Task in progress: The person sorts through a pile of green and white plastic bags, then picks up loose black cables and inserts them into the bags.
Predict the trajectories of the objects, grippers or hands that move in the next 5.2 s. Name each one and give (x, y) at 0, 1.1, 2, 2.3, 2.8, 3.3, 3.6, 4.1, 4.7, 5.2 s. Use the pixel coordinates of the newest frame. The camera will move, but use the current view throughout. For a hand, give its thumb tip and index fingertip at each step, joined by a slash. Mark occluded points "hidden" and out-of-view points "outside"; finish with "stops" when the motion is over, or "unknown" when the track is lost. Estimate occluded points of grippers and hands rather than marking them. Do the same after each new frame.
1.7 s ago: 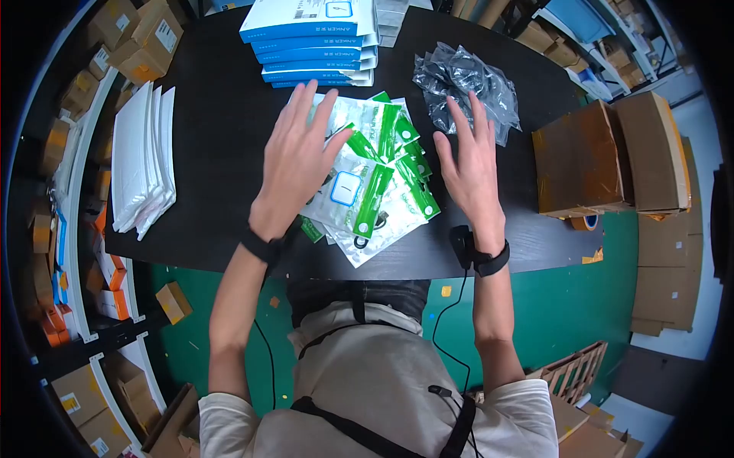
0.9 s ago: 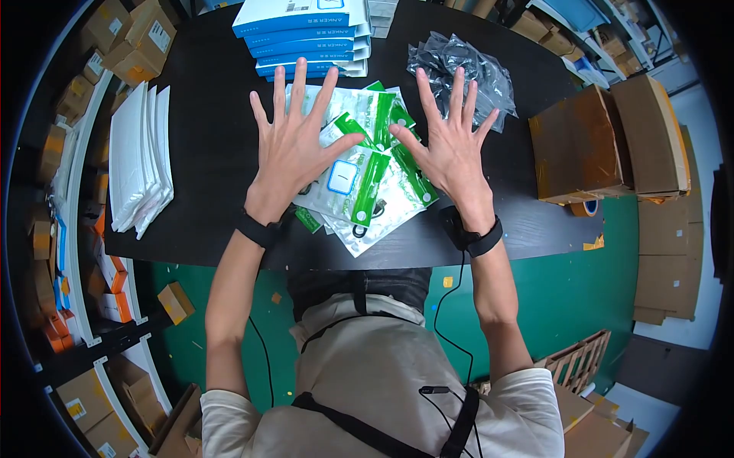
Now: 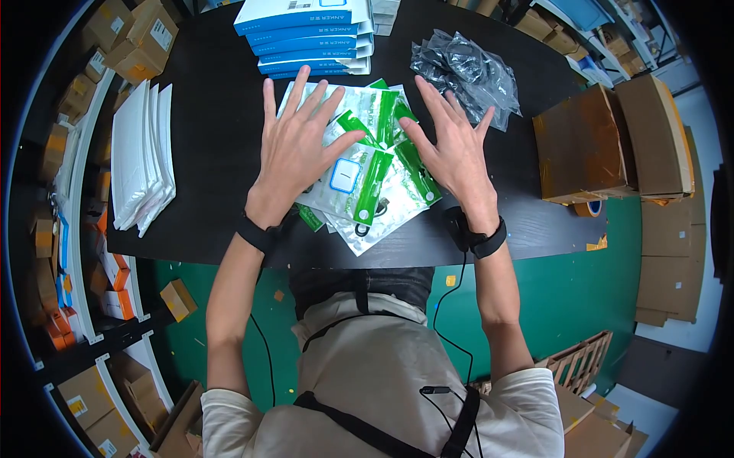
green and clear plastic bag labeled 1: (342, 181) (333, 179) (345, 183) (345, 175) (345, 191) (346, 198) (355, 202) (357, 196) (357, 203) (221, 174)
coiled black cable: hidden (318, 174) (327, 191) (317, 173) (318, 198) (321, 198) (332, 207) (336, 207) (344, 223) (485, 172)
left hand: (359, 137)/(337, 94) (333, 223)/(321, 176) (296, 203)/(277, 158) (304, 200)/(296, 164) (315, 211)/(319, 207) (317, 207)/(319, 205) (321, 209)/(325, 208) (319, 194)/(314, 194) (320, 196)/(319, 196) (190, 198)/(194, 191)
right hand: (405, 122)/(421, 81) (380, 199)/(383, 199) (405, 194)/(407, 175) (403, 199)/(412, 172) (413, 211)/(412, 181) (412, 209)/(402, 197) (400, 216)/(395, 199) (389, 233)/(386, 211) (394, 225)/(389, 211) (500, 175)/(495, 177)

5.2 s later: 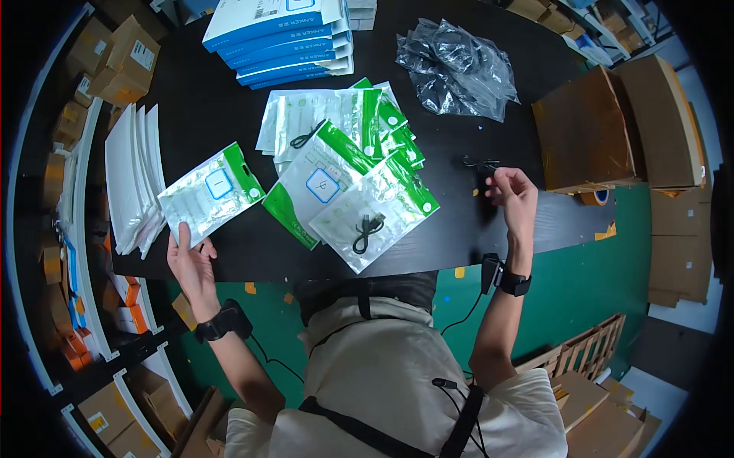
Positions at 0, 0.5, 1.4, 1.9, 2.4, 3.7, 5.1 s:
green and clear plastic bag: (374, 213) (374, 213) (361, 241) (349, 251) (341, 208) (320, 47) (334, 52)
coiled black cable: (367, 232) (367, 232) (347, 267) (331, 275) (322, 228) (294, 57) (318, 59)
left hand: (181, 222)/(186, 214) (232, 244)/(233, 237) (318, 278)/(318, 274) (302, 282)/(302, 279) (289, 230)/(290, 235) (273, 41)/(283, 35) (305, 53)/(290, 66)
right hand: (499, 171)/(493, 173) (457, 182)/(457, 173) (426, 233)/(431, 227) (416, 249)/(420, 238) (410, 200)/(413, 190) (388, 38)/(390, 29) (374, 54)/(378, 33)

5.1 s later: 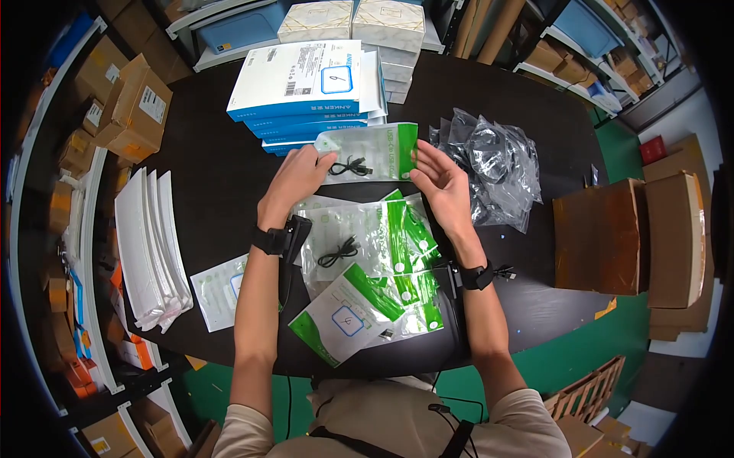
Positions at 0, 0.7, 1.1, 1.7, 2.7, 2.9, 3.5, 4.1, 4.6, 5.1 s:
green and clear plastic bag: (366, 153) (375, 158) (375, 208) (354, 264) (292, 257) (297, 271) (285, 272) (300, 287) (300, 294) (308, 284)
coiled black cable: (350, 167) (354, 179) (370, 247) (349, 304) (319, 289) (319, 291) (356, 294) (362, 309) (363, 304) (378, 283)
left hand: (335, 155)/(317, 164) (334, 163)/(309, 179) (331, 217)/(333, 222) (306, 281)/(314, 283) (240, 264)/(261, 262) (239, 273)/(264, 267) (238, 276)/(250, 273) (249, 294)/(261, 281) (245, 296)/(260, 281) (256, 289)/(271, 277)
right hand: (412, 173)/(416, 143) (428, 162)/(434, 152) (443, 186)/(448, 189) (410, 253)/(386, 246) (351, 272)/(331, 253) (346, 290)/(326, 273) (374, 284)/(359, 273) (372, 305)/(365, 277) (368, 302)/(363, 289) (376, 283)/(372, 272)

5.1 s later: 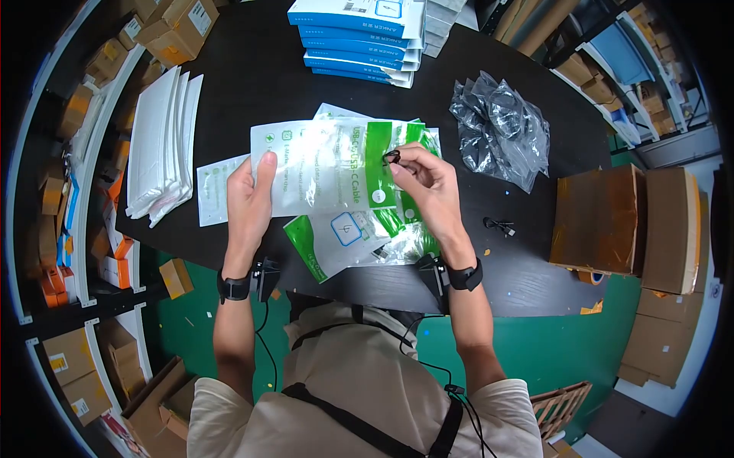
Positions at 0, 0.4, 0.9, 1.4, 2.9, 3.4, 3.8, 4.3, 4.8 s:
green and clear plastic bag: (322, 167) (329, 169) (331, 166) (242, 178) (271, 164) stops
coiled black cable: (397, 158) (404, 165) (415, 164) (503, 197) stops
green and white plastic bag labeled 4: (343, 230) (343, 230) (343, 230) (343, 230) (343, 211) (346, 208) (348, 203) (352, 199) (361, 144)
left hand: (272, 155)/(287, 156) (277, 159)/(289, 160) (278, 155)/(292, 157) (200, 177)/(200, 178) (349, 248)/(333, 193) (350, 245)/(342, 192) (350, 239)/(348, 187) (352, 236)/(350, 186) (303, 163)/(298, 140)
right hand: (390, 173)/(389, 161) (399, 168)/(397, 159) (414, 165)/(413, 158) (500, 204)/(504, 202) (390, 187)/(383, 182) (389, 187)/(386, 179) (388, 191)/(379, 180) (386, 195)/(380, 193) (408, 162)/(402, 152)

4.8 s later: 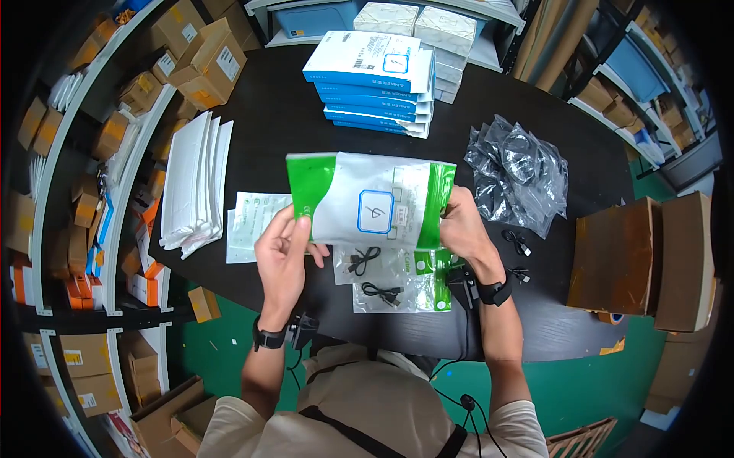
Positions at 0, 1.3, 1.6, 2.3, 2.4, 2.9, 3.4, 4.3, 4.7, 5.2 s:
green and white plastic bag labeled 4: (370, 203) (379, 170) (381, 172) (367, 178) (353, 180) (257, 223) (265, 236) stops
coiled black cable: hidden hidden hidden hidden (417, 211) (490, 228) (500, 234) (517, 245) stops
green and clear plastic bag: (373, 201) (373, 201) (373, 201) (373, 201) (373, 201) (373, 201) (373, 201) (396, 242) (412, 273) (386, 262)
coiled black cable: (355, 212) (355, 212) (355, 212) (355, 212) (355, 212) (355, 212) (355, 212) (378, 253) (391, 278) (388, 280)
left hand: (314, 223)/(312, 200) (310, 182)/(323, 168) (310, 187)/(323, 177) (292, 187)/(304, 180) (279, 192)/(290, 183) (221, 238)/(221, 229) (305, 224)/(298, 205) (348, 256)/(353, 245) (360, 267)/(361, 267) (338, 258)/(340, 257)
right hand: (415, 219)/(409, 210) (398, 225)/(386, 197) (399, 211)/(394, 177) (397, 218)/(384, 196) (401, 224)/(388, 216) (494, 232)/(492, 228) (455, 223)/(451, 215) (457, 267)/(453, 250) (421, 293)/(420, 265) (409, 293)/(409, 283)

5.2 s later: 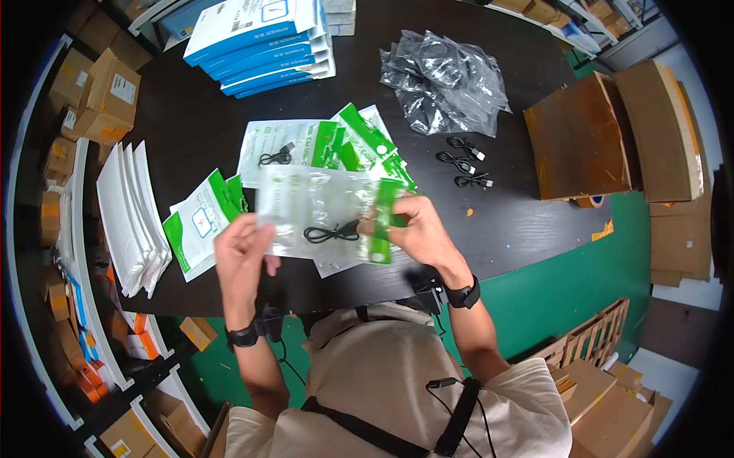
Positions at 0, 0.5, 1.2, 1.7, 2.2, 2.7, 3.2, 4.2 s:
green and clear plastic bag: (329, 214) (206, 212) stops
coiled black cable: (333, 232) (470, 161) stops
green and frosted bag with cable: (289, 149) (289, 149) (289, 149) (282, 159) (299, 172) (329, 195) (326, 206) (320, 203)
left hand: (275, 229)/(278, 227) (173, 239)/(165, 229) (299, 232)/(289, 211) (317, 213)/(303, 190) (316, 222)/(305, 190) (295, 221)/(287, 187) (284, 222)/(291, 211) (280, 218)/(284, 211)
right hand: (364, 237)/(361, 227) (481, 166)/(478, 167) (353, 200)/(348, 175) (334, 181)/(334, 161) (356, 173)/(350, 155) (398, 200)/(399, 158) (410, 204)/(405, 163) (405, 197)/(390, 190)

